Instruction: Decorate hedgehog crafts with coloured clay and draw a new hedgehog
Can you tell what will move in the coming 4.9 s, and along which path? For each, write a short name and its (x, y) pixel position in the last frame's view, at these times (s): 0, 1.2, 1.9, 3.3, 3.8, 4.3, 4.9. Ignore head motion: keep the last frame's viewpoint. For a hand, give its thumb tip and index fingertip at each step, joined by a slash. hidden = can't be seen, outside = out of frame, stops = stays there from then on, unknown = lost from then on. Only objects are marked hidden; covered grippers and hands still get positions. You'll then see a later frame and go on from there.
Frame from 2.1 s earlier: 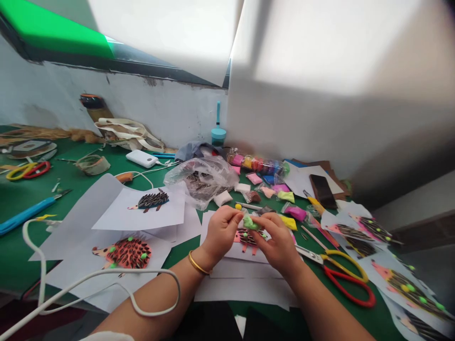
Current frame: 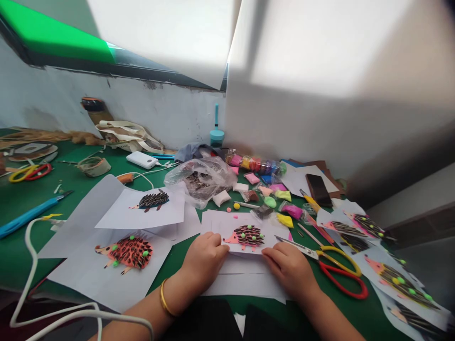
small hedgehog card with green clay balls: (245, 237) (245, 241) (248, 236) (281, 224) (356, 213) (351, 215) (347, 217)
left hand: (224, 250)/(223, 255) (222, 264)/(222, 270) (225, 256)/(226, 263) (243, 268)/(249, 263) stops
right hand: (266, 255)/(263, 255) (270, 250)/(266, 243) (272, 249)/(271, 238) (300, 239)/(305, 232) (382, 233)/(394, 227) (384, 225)/(382, 223) (356, 216)/(351, 209)

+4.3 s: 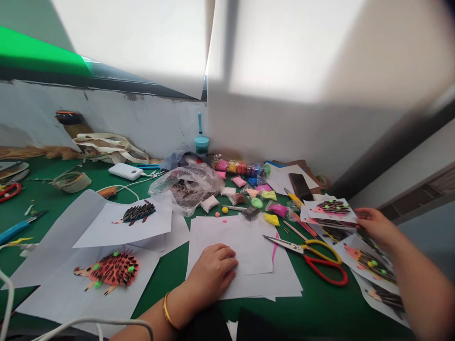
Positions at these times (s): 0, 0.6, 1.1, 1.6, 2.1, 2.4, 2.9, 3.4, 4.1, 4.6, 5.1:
black clay packet: (250, 213) (250, 213) (247, 214) (239, 219) (238, 223) (244, 216) (239, 222) (238, 223) (239, 224) (248, 214) (249, 215)
left hand: (232, 271)/(238, 267) (234, 272)/(239, 268) (237, 266)/(236, 268) (232, 221)/(233, 221) (229, 221)/(230, 225) (218, 212)/(217, 198) (229, 221)/(229, 225) (229, 221)/(229, 226) (230, 223)/(231, 229) (238, 259)/(236, 235) (239, 248)/(237, 234)
right hand: (358, 216)/(356, 213) (332, 209)/(328, 204) (257, 214)/(248, 209) (238, 225)/(238, 212) (234, 230)/(235, 215) (242, 222)/(243, 209) (235, 231)/(237, 216) (235, 230)/(235, 220) (236, 227)/(236, 223) (250, 217)/(247, 208) (266, 206)/(264, 202)

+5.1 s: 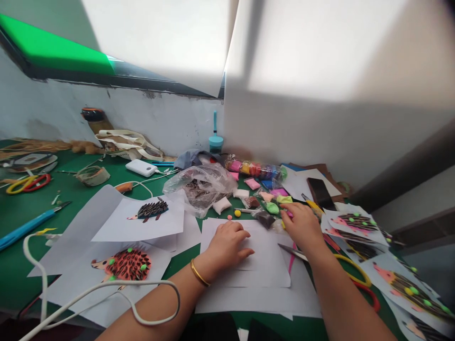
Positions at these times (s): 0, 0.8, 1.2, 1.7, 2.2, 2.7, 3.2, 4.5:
left hand: (252, 254)/(251, 238) (252, 254)/(251, 243) (251, 246)/(250, 241) stops
right hand: (283, 211)/(280, 206) (264, 195)/(269, 194) (287, 181)/(284, 181) (283, 194)/(277, 191) (281, 198)/(275, 192) (279, 193)/(276, 187) (274, 191)/(272, 187) (269, 277)/(271, 270)

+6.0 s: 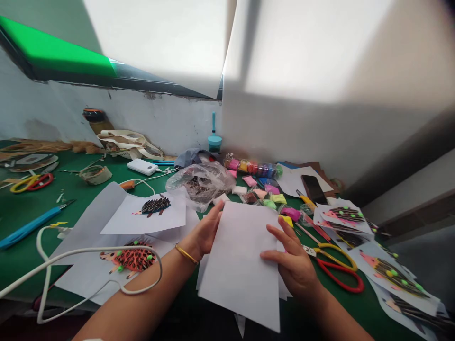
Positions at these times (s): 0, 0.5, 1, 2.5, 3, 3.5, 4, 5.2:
blank white paper sheet: (243, 262) (248, 222) (246, 220) (245, 229) (244, 230) (246, 223) (242, 215) (241, 220)
left hand: (227, 202)/(244, 218) (232, 211)/(236, 210) (241, 219)/(242, 213) (236, 215)/(235, 216) (237, 218)/(235, 219) (234, 210)/(230, 204) (244, 220)/(243, 214) (227, 205)/(225, 209)
right hand: (276, 254)/(261, 255) (258, 226)/(254, 220) (259, 219)/(256, 213) (260, 222)/(257, 224) (259, 226)/(255, 226) (261, 219)/(257, 223) (258, 216)/(253, 217) (255, 225)/(252, 228)

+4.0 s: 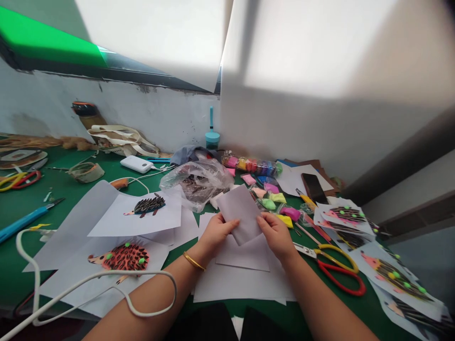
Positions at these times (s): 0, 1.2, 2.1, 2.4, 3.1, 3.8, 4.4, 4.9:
blank white paper sheet: (240, 215) (239, 220) (247, 204) (249, 202) (246, 237) (250, 231) (254, 243) (265, 228)
left hand: (242, 221)/(241, 214) (224, 205)/(222, 209) (241, 219)/(240, 228) (237, 214)/(238, 218) (241, 230)/(243, 233) (233, 220)/(237, 222) (241, 225)/(247, 228) (243, 220)/(242, 210)
right hand: (257, 217)/(252, 218) (254, 226)/(250, 229) (258, 219)/(252, 217) (258, 218)/(254, 219) (252, 228)/(245, 223) (278, 212)/(273, 214) (263, 217)/(259, 221) (290, 209)/(286, 209)

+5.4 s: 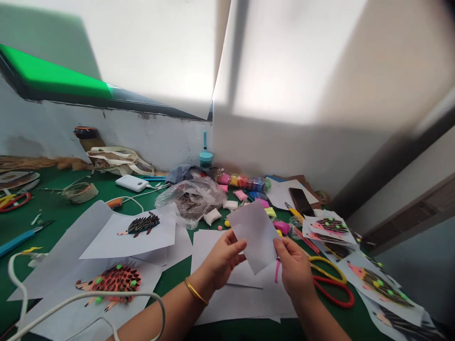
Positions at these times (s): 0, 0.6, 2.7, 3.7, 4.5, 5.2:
blank white paper sheet: (255, 235) (229, 223) (223, 211) (227, 213) (226, 212) (228, 217)
large red and yellow scissors: (325, 276) (313, 270) (273, 278) (272, 282) (281, 289) (277, 285)
left hand: (246, 238)/(245, 227) (225, 224)/(224, 220) (219, 213)/(219, 207) (220, 212)/(220, 208) (218, 215)/(218, 211) (220, 219)/(221, 213)
right hand: (275, 239)/(267, 240) (329, 287)/(309, 263) (292, 290)/(264, 282) (290, 277)/(251, 270) (293, 274)/(265, 281) (308, 276)/(258, 279)

